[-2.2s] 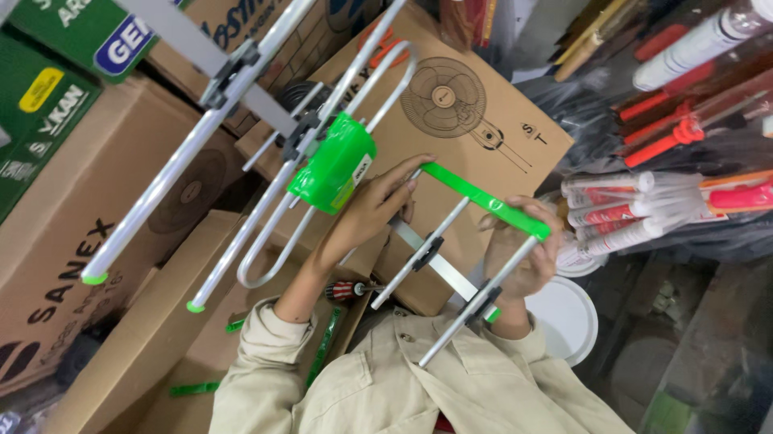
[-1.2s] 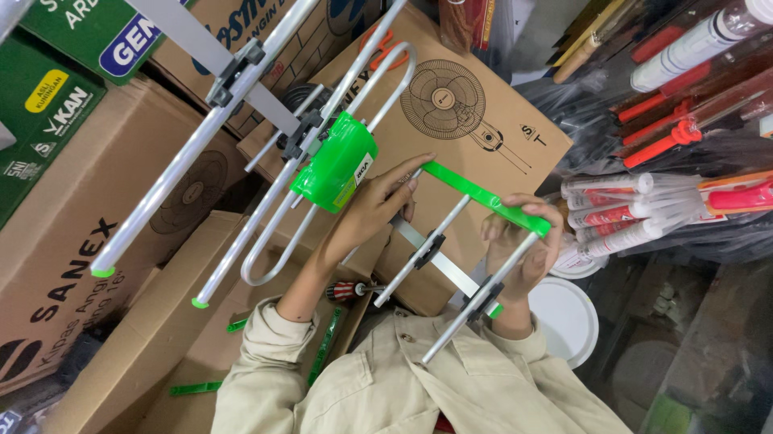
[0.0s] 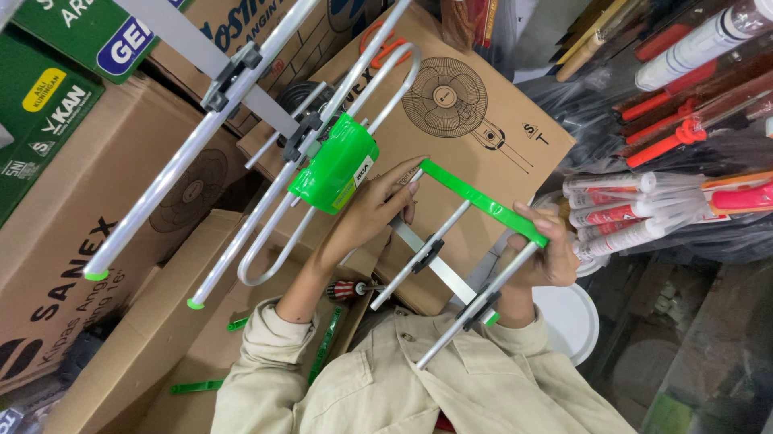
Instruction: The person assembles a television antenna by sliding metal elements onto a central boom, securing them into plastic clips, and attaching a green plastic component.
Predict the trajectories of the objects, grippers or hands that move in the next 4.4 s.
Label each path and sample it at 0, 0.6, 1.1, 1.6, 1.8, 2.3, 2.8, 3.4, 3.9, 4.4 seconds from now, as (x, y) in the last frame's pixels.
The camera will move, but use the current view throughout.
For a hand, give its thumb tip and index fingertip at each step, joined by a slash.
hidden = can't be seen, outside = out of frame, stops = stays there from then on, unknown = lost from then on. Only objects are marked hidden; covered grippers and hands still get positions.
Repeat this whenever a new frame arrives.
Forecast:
left hand: (415, 187)/(427, 159) (414, 187)/(426, 156) (414, 186)/(425, 153) (416, 188)/(429, 158) (415, 185)/(425, 150) (416, 186)/(428, 155) (418, 188)/(430, 158) (415, 190)/(425, 149) (440, 228)/(449, 175) (379, 321)/(386, 275)
right hand: (512, 233)/(537, 215) (514, 226)/(529, 212) (542, 242)/(537, 201) (552, 255)/(522, 222) (528, 222)/(512, 186) (459, 209)/(466, 182) (464, 203)/(467, 186) (472, 216)/(476, 169) (460, 219)/(473, 176) (456, 238)/(469, 223)

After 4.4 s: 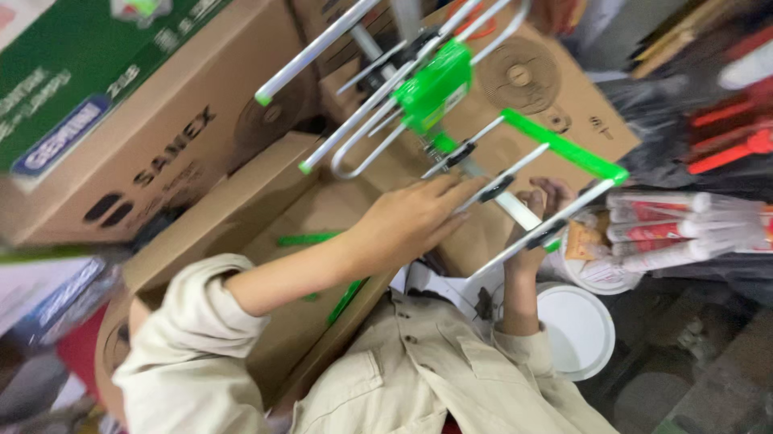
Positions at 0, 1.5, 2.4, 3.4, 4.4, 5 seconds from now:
aluminium TV antenna with green housing: (432, 88) (468, 80) (468, 80) (470, 83) (473, 84) (474, 76)
second green plastic end bar: (309, 239) (331, 237) (445, 229) (460, 240) (467, 238) (469, 235)
left hand: (463, 220)/(484, 177) (308, 268)/(303, 216) (414, 184)/(426, 180) (427, 191)/(440, 193) (429, 190)/(444, 183) (428, 187)/(445, 178)
right hand: (531, 191)/(546, 181) (357, 249)/(355, 231) (460, 272)/(479, 252) (472, 282)/(532, 269) (483, 290)/(540, 258) (486, 285)/(541, 249)

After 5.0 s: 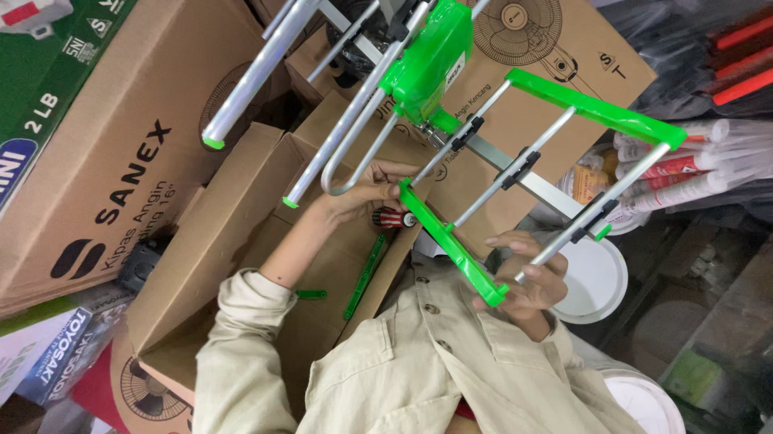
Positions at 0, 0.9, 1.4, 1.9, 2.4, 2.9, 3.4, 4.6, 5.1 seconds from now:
second green plastic end bar: (451, 244) (452, 241) (456, 242) (456, 242) (456, 237) (458, 246) (461, 241) (468, 240) (457, 242)
left hand: (399, 191)/(420, 172) (402, 193)/(420, 175) (403, 194)/(415, 183) (404, 189)/(418, 180) (402, 185)/(415, 179) (408, 192)/(422, 183) (409, 187)/(423, 180) (415, 182)/(434, 178) (432, 207)/(455, 198)
right hand: (473, 303)/(529, 265) (470, 301)/(520, 254) (473, 300)/(527, 258) (483, 293)/(532, 255) (493, 287)/(536, 254) (498, 287)/(542, 253) (483, 295)/(531, 256) (487, 286)/(535, 253) (472, 305)/(534, 248)

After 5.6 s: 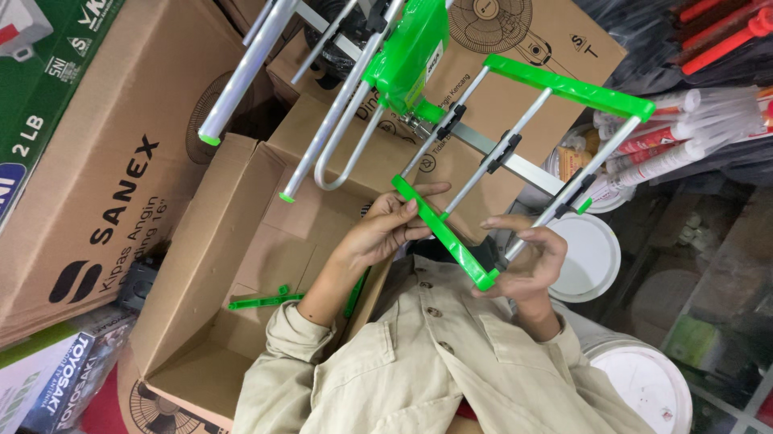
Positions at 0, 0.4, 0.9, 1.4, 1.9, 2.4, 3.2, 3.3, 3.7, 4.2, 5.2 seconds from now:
left hand: (414, 201)/(441, 187) (410, 202)/(434, 184) (412, 222)/(439, 190) (430, 232)/(453, 202) (430, 231)/(449, 197) (425, 228)/(443, 200) (413, 205)/(417, 192) (414, 206)/(418, 192) (418, 207)/(420, 190) (419, 207)/(421, 192) (414, 208)/(415, 194)
right hand: (469, 294)/(527, 232) (464, 290)/(519, 237) (471, 291)/(515, 236) (471, 285)/(504, 237) (469, 293)/(502, 237) (462, 287)/(498, 253) (476, 285)/(511, 239) (476, 285)/(512, 238) (482, 287)/(515, 238) (489, 280)/(519, 227) (470, 283)/(494, 250)

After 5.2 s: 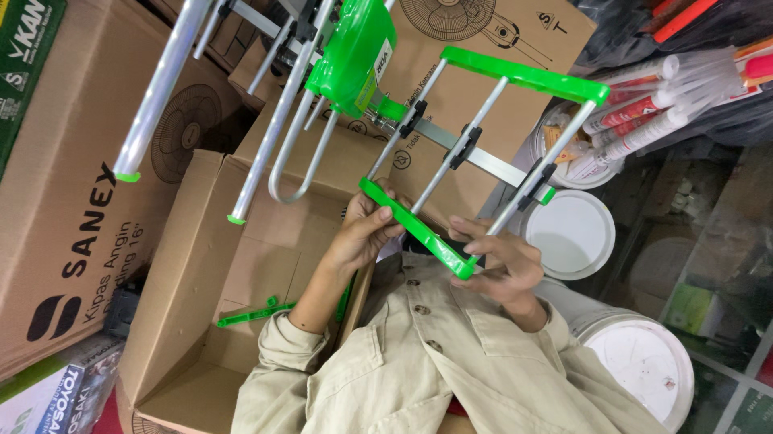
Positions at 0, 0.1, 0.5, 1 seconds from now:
left hand: (389, 207)/(390, 193) (389, 207)/(390, 192) (430, 284)/(405, 269) (452, 284)/(444, 246)
right hand: (450, 278)/(469, 242) (450, 279)/(472, 245) (452, 283)/(473, 240) (472, 263)/(468, 231)

